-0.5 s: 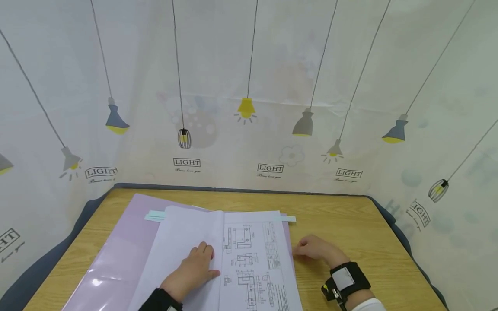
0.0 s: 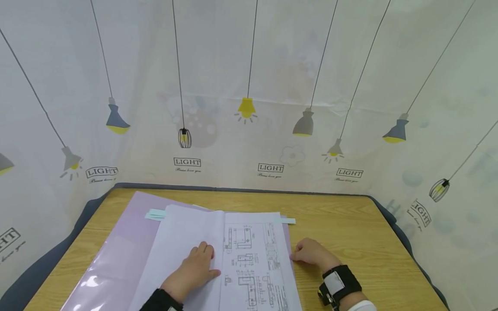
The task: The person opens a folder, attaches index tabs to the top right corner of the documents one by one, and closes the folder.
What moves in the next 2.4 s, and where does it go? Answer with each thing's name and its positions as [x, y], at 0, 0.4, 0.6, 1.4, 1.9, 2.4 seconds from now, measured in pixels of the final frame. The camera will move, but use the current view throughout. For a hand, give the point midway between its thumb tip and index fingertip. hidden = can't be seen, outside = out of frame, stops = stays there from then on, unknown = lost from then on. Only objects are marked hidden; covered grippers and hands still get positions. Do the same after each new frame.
left hand: [219, 260] [209, 258] [172, 249] [114, 263] [111, 234] unknown

